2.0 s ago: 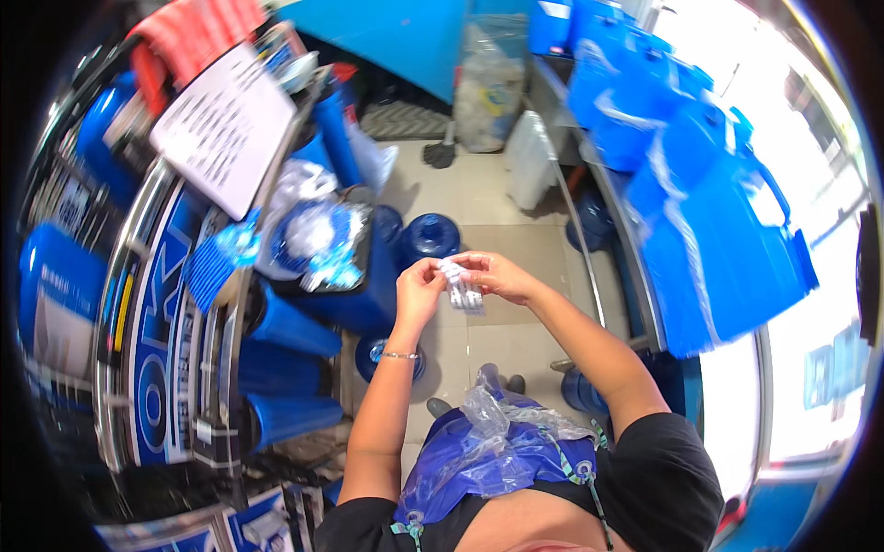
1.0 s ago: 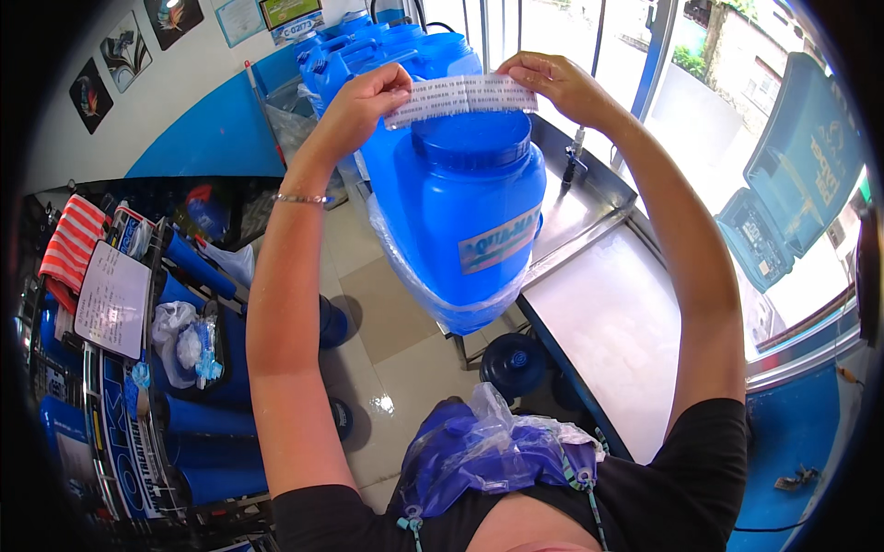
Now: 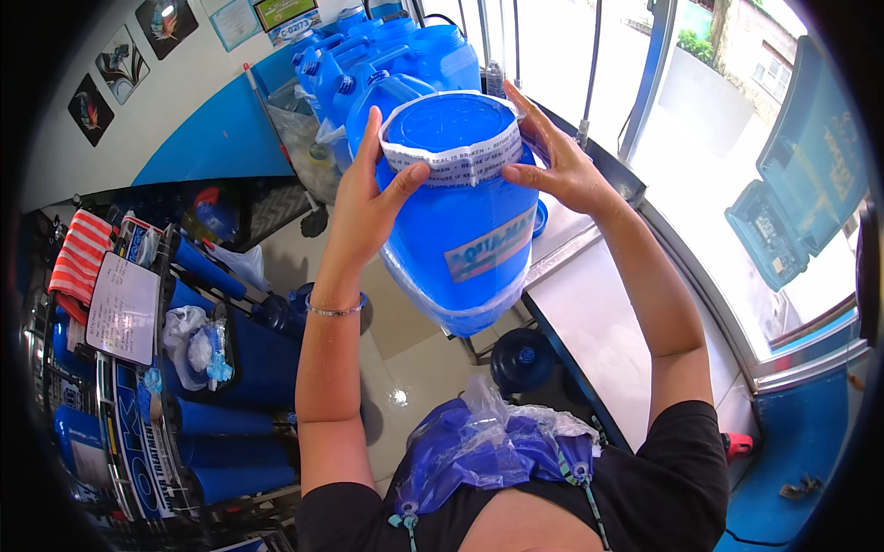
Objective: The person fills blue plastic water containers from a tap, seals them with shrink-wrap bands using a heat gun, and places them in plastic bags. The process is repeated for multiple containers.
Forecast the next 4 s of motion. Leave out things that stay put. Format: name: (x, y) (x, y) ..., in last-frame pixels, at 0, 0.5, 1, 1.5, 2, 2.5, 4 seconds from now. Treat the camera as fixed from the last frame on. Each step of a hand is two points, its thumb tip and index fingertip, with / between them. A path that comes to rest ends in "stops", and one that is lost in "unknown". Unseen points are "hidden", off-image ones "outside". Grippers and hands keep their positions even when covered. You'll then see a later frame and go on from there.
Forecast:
red and black heat gun: (738, 444) (738, 444) (738, 444) (738, 444) (738, 444) (738, 444) (725, 417)
round blue screw cap: (540, 217) (534, 209) (531, 173) hidden hidden hidden (605, 218)
left hand: (428, 163)/(374, 113) (389, 177)/(335, 115) (381, 243)/(336, 192) (291, 341)/(248, 316) outside outside (474, 389)/(492, 321)
right hand: (502, 173)/(506, 85) (522, 239)/(520, 223) (528, 184)/(533, 159) (545, 283)/(535, 277) (304, 496)/(289, 501) (313, 480)/(299, 476) (716, 423)/(727, 421)

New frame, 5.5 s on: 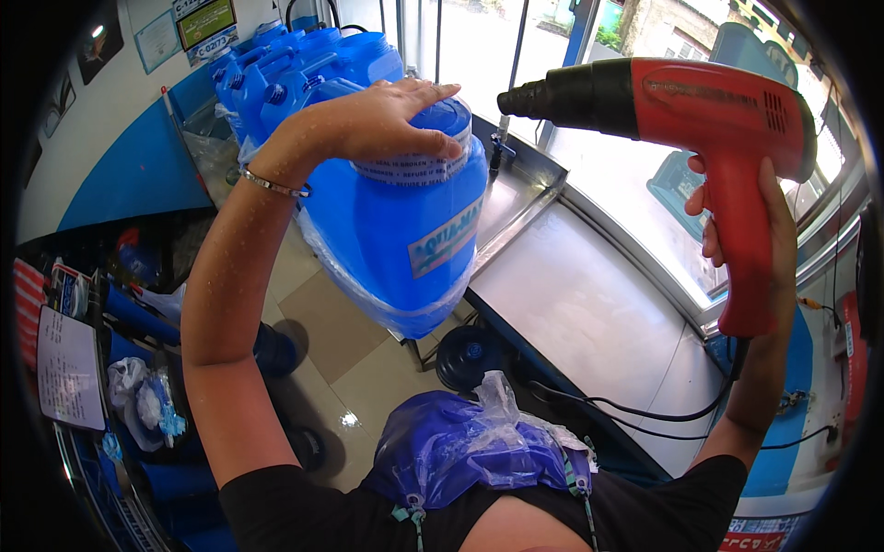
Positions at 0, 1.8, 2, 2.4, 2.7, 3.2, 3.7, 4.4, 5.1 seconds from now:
red and black heat gun: (698, 124) (706, 65) (712, 107) (710, 120) (711, 150) (709, 155) (695, 149) (724, 196) (693, 391)
left hand: (455, 152)/(446, 86) (422, 101)/(435, 67) (438, 107)/(422, 92) (449, 94)/(430, 89) (446, 81)/(422, 78) (435, 86)/(423, 86) (392, 73)/(392, 75) (293, 303)/(291, 255) (304, 254)/(315, 231)
right hand: (766, 152)/(698, 156) (778, 60)/(711, 102) (794, 123)/(719, 136) (767, 139)/(703, 145) (792, 180)/(723, 166) (799, 204)/(728, 203) (799, 217)/(721, 199) (768, 248)/(697, 226) (680, 408)/(699, 399)

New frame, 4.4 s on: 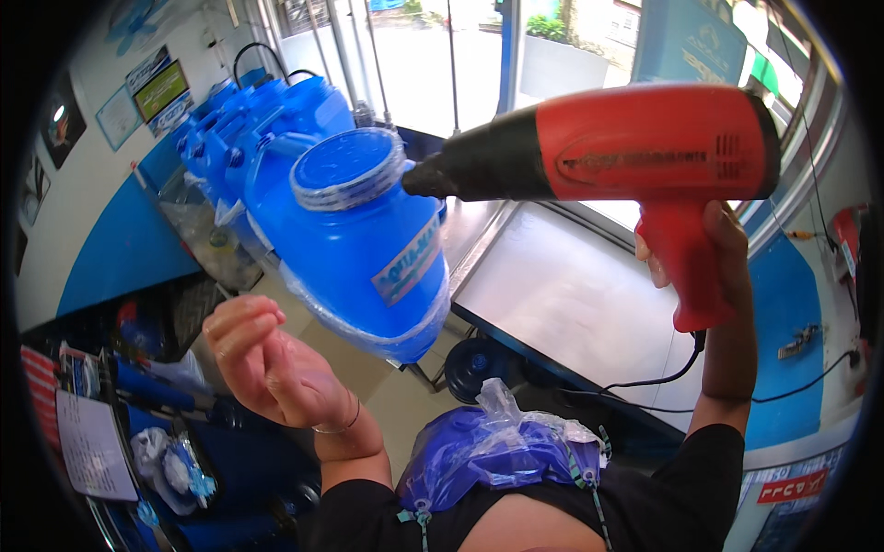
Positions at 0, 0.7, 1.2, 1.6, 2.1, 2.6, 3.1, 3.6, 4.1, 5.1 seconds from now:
printed shrink-wrap seal band: (347, 175) (347, 175) (347, 175) (387, 204) (396, 190) (460, 144) (592, 204) (716, 233) (746, 232) (750, 226)
blue water container with label: (356, 248) (356, 248) (356, 248) (349, 231) (361, 234) (399, 218) (467, 251) (622, 284) (717, 317) (715, 313)
red and black heat gun: (635, 159) (701, 352) stops
clear plastic bag: (387, 338) (387, 338) (387, 338) (374, 334) (390, 341) (411, 338) (441, 366) (573, 399) (613, 350) (625, 367)
left hand: (272, 350)/(261, 310) (284, 304)/(290, 282) (235, 261)/(239, 242) (257, 201)/(273, 196) (278, 232)/(297, 223) (300, 275)/(308, 262) (327, 252)/(341, 246) (530, 309)/(512, 279) (650, 383)/(667, 340) (658, 401)/(661, 396)
right hand: (721, 195)/(646, 193) (694, 372)/(712, 358) (318, 179)/(323, 123) (310, 199)/(342, 146) (351, 233)/(339, 160) (447, 187)/(465, 121) (571, 234)/(612, 178) (729, 252)/(730, 220) (731, 214)/(751, 204) (741, 230)/(756, 207)

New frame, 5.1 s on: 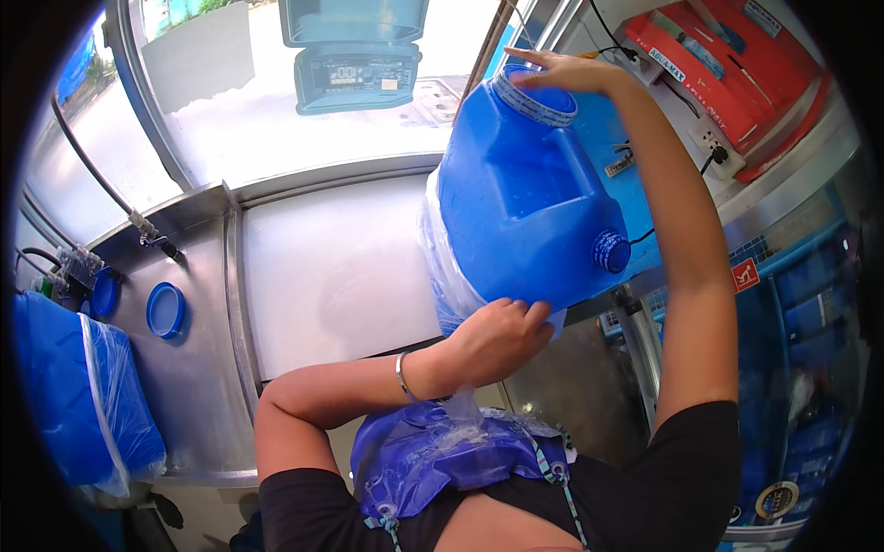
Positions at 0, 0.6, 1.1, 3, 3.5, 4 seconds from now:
blue water container with label: (522, 200) (527, 191) (521, 179) (511, 216) stops
clear plastic bag: (456, 283) (477, 243) (509, 233) (547, 178) (559, 174) (540, 179)
left hand: (525, 343)/(525, 338) (569, 297)/(579, 287) (608, 248)/(613, 241) unknown
right hand: (508, 95)/(513, 57) (498, 122)/(499, 63) (489, 111)/(489, 65) (662, 50)/(674, 30) outside (615, 44)/(601, 35)

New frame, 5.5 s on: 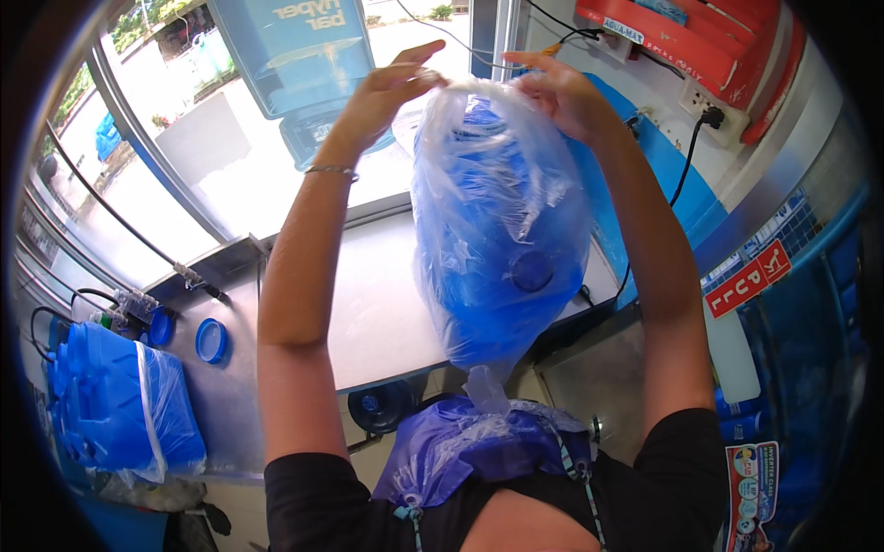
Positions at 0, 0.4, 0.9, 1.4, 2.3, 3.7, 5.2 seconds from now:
clear plastic bag: (497, 214) (491, 220) (488, 221) (482, 221) (472, 233) stops
round blue screw cap: (211, 341) (211, 341) (211, 341) (211, 341) (211, 341) (228, 344) (210, 389)
left hand: (432, 89)/(445, 87) (453, 55)/(468, 72) (522, 81)/(494, 96) (477, 78)/(503, 50) (254, 341)/(247, 332) (86, 371)/(86, 364) (206, 411)/(215, 398)
right hand: (526, 75)/(509, 69) (543, 63)/(532, 49) (506, 36)/(505, 24) (498, 66)/(485, 54) (430, 402)/(407, 381) (229, 328)/(239, 316) (223, 397)/(224, 350)

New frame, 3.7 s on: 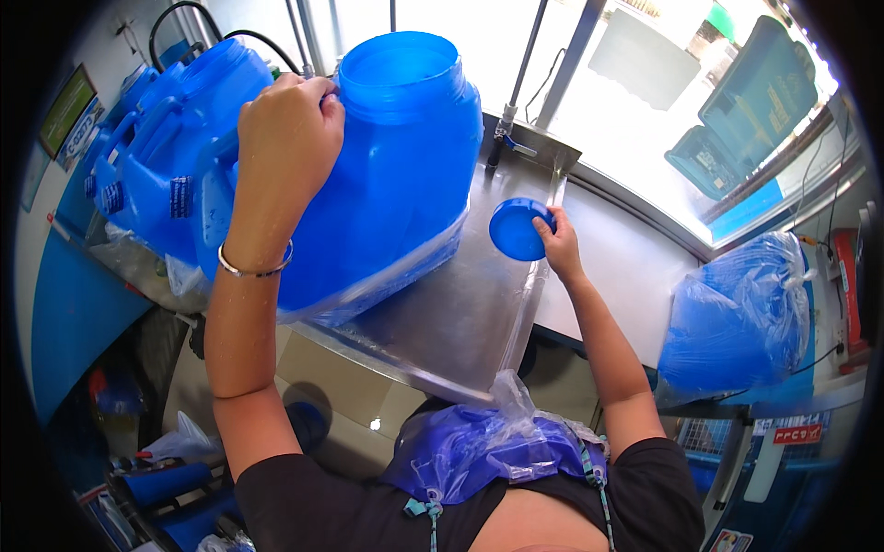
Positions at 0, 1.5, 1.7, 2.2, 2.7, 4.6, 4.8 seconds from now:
blue water container: (359, 186) (363, 207) (363, 207) (363, 207) (363, 207) (363, 207) (348, 213)
round blue screw cap: (521, 229) (534, 275) (539, 279) (527, 303) (568, 219) (415, 63) (408, 96)
translucent white inner lid: hidden hidden hidden hidden (419, 32) (410, 106) hidden
left hand: (329, 95)/(327, 86) (491, 289)/(504, 281) (498, 289)/(510, 278) (501, 284)/(517, 275) (440, 90)/(435, 75) (165, 241)/(152, 217) (184, 218)/(194, 196)
right hand: (537, 217)/(539, 211) (544, 294)/(557, 244) (544, 302)/(567, 240) (512, 326)/(528, 257) (563, 216)/(554, 189) (404, 106)/(353, 35) (413, 155)/(348, 80)

